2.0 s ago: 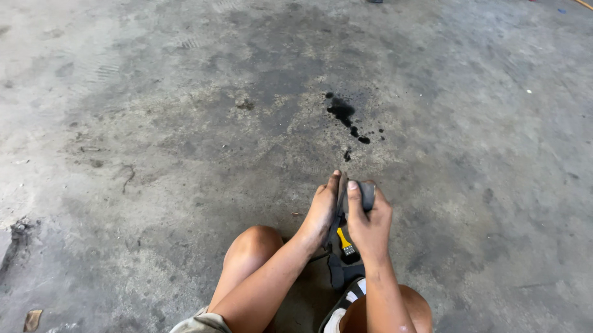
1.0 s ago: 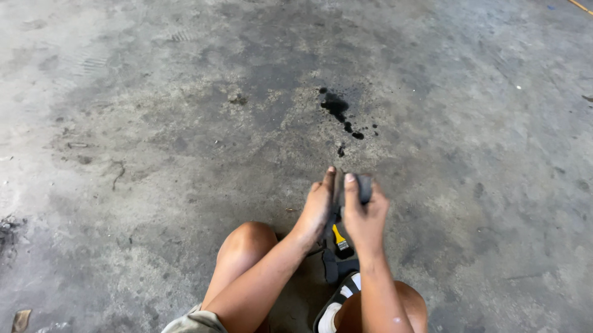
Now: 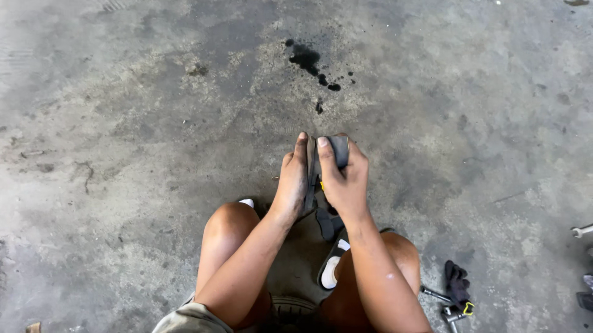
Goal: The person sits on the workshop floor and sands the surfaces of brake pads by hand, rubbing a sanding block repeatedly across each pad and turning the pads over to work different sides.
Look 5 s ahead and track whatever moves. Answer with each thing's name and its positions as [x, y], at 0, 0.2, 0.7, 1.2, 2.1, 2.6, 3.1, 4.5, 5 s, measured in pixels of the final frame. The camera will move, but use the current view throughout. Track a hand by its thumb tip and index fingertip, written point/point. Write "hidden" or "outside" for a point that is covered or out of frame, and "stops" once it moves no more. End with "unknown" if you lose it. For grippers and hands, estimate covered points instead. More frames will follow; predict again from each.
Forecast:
dark gray brake pad: [310, 171] [305, 166] [294, 172] [309, 173] [280, 175] [294, 178] [277, 166] [280, 174] [272, 173]
folded gray sandpaper: [336, 153] [330, 159] [360, 176] [340, 183] [304, 187] [322, 174] [303, 170] [305, 161] [299, 159]
left hand: [297, 134]/[312, 157] [292, 133]/[307, 157] [275, 132]/[285, 169] [295, 133]/[307, 166] [269, 129]/[286, 158] [287, 134]/[296, 167] [268, 120]/[282, 154] [268, 130]/[279, 161] [260, 127]/[271, 163]
right hand: [319, 144]/[324, 162] [313, 150]/[318, 168] [343, 167]/[347, 185] [323, 176]/[329, 191] [285, 177]/[294, 190] [304, 167]/[306, 181] [287, 160]/[293, 173] [285, 159]/[288, 173] [280, 157]/[284, 169]

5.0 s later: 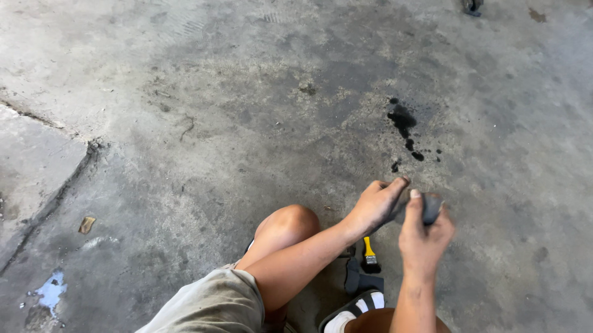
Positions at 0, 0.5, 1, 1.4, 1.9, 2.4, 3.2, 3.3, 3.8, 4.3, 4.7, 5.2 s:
dark gray brake pad: [397, 207] [395, 205] [407, 212] [402, 208] [395, 211] [394, 210] [378, 213] [388, 223] [424, 215] [437, 196] [426, 203] [418, 202]
folded gray sandpaper: [428, 208] [419, 219] [435, 219] [427, 221] [421, 224] [424, 209] [413, 226] [424, 239] [465, 239] [469, 205] [452, 217] [456, 205]
left hand: [408, 169]/[401, 200] [412, 174]/[407, 202] [420, 178]/[423, 200] [418, 174]/[414, 202] [410, 179]/[407, 203] [403, 180]/[409, 196] [393, 183]/[393, 201] [405, 195]/[405, 212] [437, 185]/[430, 196] [446, 167]/[439, 189] [435, 176]/[430, 196] [428, 177]/[432, 194]
right hand: [413, 199]/[407, 209] [409, 204]/[407, 219] [425, 205]/[420, 216] [416, 209]/[411, 220] [415, 209]/[409, 216] [416, 198]/[415, 214] [409, 218]/[410, 216] [423, 231]/[421, 228] [463, 226]/[456, 236] [462, 193]/[453, 203] [450, 200]/[443, 208] [450, 192]/[445, 200]

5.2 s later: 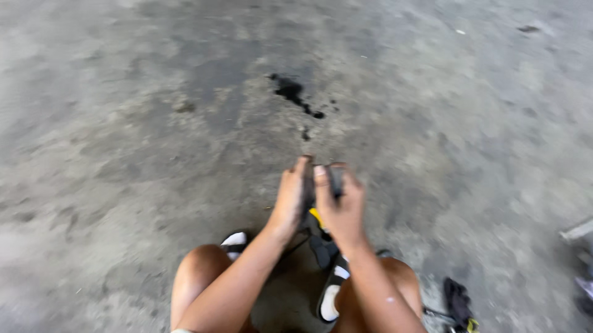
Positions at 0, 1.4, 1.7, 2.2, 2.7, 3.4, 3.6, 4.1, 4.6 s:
dark gray brake pad: [309, 188] [288, 188] [289, 190] [295, 187] [298, 190] [299, 191] [283, 184] [287, 187] [296, 193]
folded gray sandpaper: [332, 181] [308, 189] [310, 189] [317, 193] [319, 188] [321, 196] [314, 202] [320, 206] [324, 208]
left hand: [304, 159]/[316, 174] [283, 150]/[290, 169] [285, 152]/[292, 172] [291, 152]/[294, 176] [289, 150]/[298, 170] [291, 150]/[293, 181] [271, 141]/[281, 172] [279, 149]/[288, 176] [288, 152]/[288, 179]
right hand: [319, 173]/[321, 181] [294, 178]/[297, 186] [299, 179]/[302, 181] [305, 178]/[308, 190] [306, 177]/[309, 184] [310, 184]/[313, 188] [301, 194]/[307, 204] [306, 196]/[305, 201] [308, 202]/[307, 204]

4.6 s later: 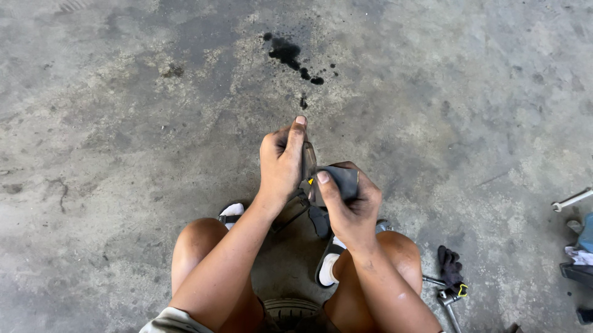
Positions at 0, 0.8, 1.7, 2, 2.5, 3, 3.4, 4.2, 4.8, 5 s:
dark gray brake pad: [309, 166] [314, 167] [315, 164] [316, 164] [314, 165] [314, 163] [314, 164] [316, 162] [317, 160] [318, 158]
folded gray sandpaper: [341, 183] [345, 182] [344, 185] [345, 181] [344, 182] [343, 183] [342, 176] [347, 173] [347, 172] [349, 168]
left hand: [299, 121]/[299, 151] [309, 122]/[307, 151] [313, 123]/[307, 153] [315, 122]/[305, 154] [314, 124]/[302, 155] [313, 124]/[305, 157] [314, 124]/[305, 158] [315, 122]/[309, 157] [317, 118]/[312, 155] [316, 117]/[311, 154]

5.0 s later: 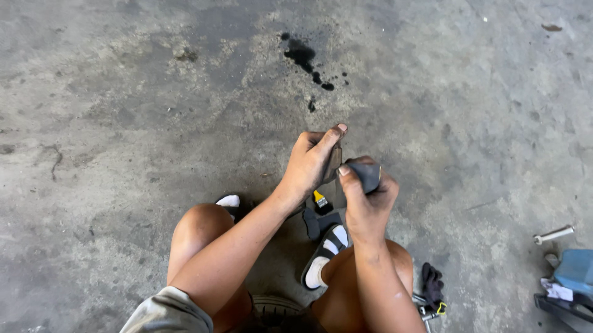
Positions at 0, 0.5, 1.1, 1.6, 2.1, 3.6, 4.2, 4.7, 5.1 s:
dark gray brake pad: [335, 165] [332, 159] [337, 163] [339, 162] [335, 161] [315, 175] [335, 181] [335, 172] [315, 178]
folded gray sandpaper: [364, 178] [358, 182] [369, 177] [365, 182] [356, 189] [343, 175] [369, 176] [385, 163] [368, 190]
left hand: [338, 126]/[328, 160] [338, 124]/[330, 156] [342, 125]/[331, 160] [344, 126]/[334, 160] [341, 125]/[333, 155] [314, 141]/[323, 167] [317, 149]/[330, 145] [317, 146]/[345, 156] [319, 136]/[319, 151]
right hand: [342, 173]/[341, 180] [339, 178]/[340, 180] [347, 172]/[348, 184] [346, 175]/[346, 183] [339, 178]/[340, 189] [347, 169]/[340, 163] [376, 164]/[372, 158] [393, 157]/[386, 145] [356, 189]/[356, 183]

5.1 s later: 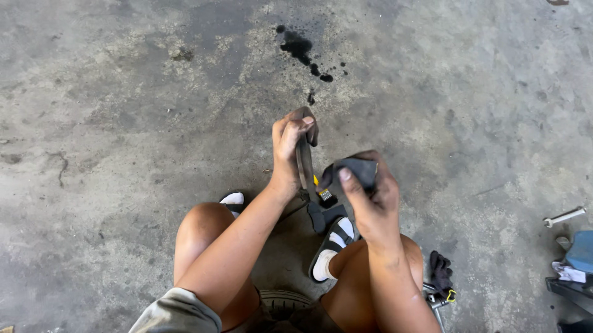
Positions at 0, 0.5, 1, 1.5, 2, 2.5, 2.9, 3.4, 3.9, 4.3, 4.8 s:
dark gray brake pad: [305, 165] [320, 159] [322, 164] [319, 162] [324, 168] [322, 163] [322, 166] [319, 159] [316, 162] stops
folded gray sandpaper: [356, 174] [359, 184] [353, 189] [343, 189] [355, 170] [350, 173] [352, 176] [345, 183] [344, 183] [346, 180] [338, 191]
left hand: [306, 122]/[307, 138] [327, 117]/[320, 133] [333, 120]/[321, 137] [328, 117]/[331, 129] [332, 124]/[333, 140] [330, 121]/[330, 139] [330, 125]/[326, 144] [327, 120]/[323, 141] stops
right hand: [343, 174]/[345, 168] [347, 176]/[346, 174] [338, 178]/[343, 184] [330, 176]/[335, 182] [341, 162]/[344, 163] [335, 165]/[339, 173] [335, 167]/[341, 177] [329, 177]/[337, 179] [333, 171]/[336, 179] [330, 170]/[329, 175] [326, 174]/[332, 181]

